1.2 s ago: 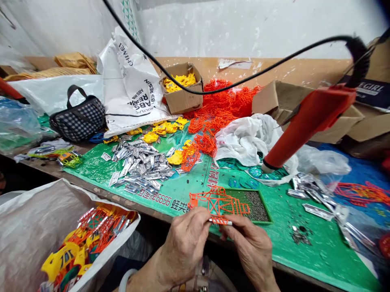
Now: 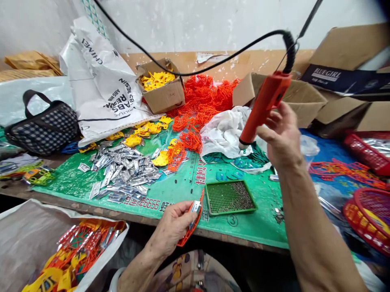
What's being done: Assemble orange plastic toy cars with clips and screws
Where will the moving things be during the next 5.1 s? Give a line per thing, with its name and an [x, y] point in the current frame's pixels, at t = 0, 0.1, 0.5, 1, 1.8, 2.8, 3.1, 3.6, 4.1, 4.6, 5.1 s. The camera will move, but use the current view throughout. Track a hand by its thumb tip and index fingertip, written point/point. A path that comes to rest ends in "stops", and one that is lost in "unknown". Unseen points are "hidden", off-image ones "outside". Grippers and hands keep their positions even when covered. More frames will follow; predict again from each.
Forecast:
orange plastic toy car frame with silver clip: [193, 219] [193, 219] [194, 219] [192, 217] [196, 216] [197, 217] [197, 217] [198, 210] [192, 204] [191, 208] [189, 209]
orange electric screwdriver: [264, 109] [257, 109] [230, 91] [243, 130] [257, 151] [252, 156] [257, 155] [282, 144] [255, 149] [279, 109] [265, 101]
left hand: [203, 213]/[206, 211] [202, 212]/[206, 209] [202, 213]/[206, 208] [201, 209]/[204, 204] [205, 210]/[206, 204] [205, 211]/[206, 205] [206, 209]/[208, 203] [206, 204]/[208, 200] [197, 195]/[197, 194] [196, 198]/[197, 199] [194, 200]/[195, 201]
right hand: [256, 131]/[276, 104] [251, 124]/[264, 97] [211, 128]/[215, 109] [221, 152]/[231, 140] [226, 175]/[233, 174] [226, 178]/[233, 178] [227, 177]/[232, 173] [239, 164]/[246, 145] [223, 172]/[232, 162] [226, 166]/[227, 172] [227, 188]/[226, 187]

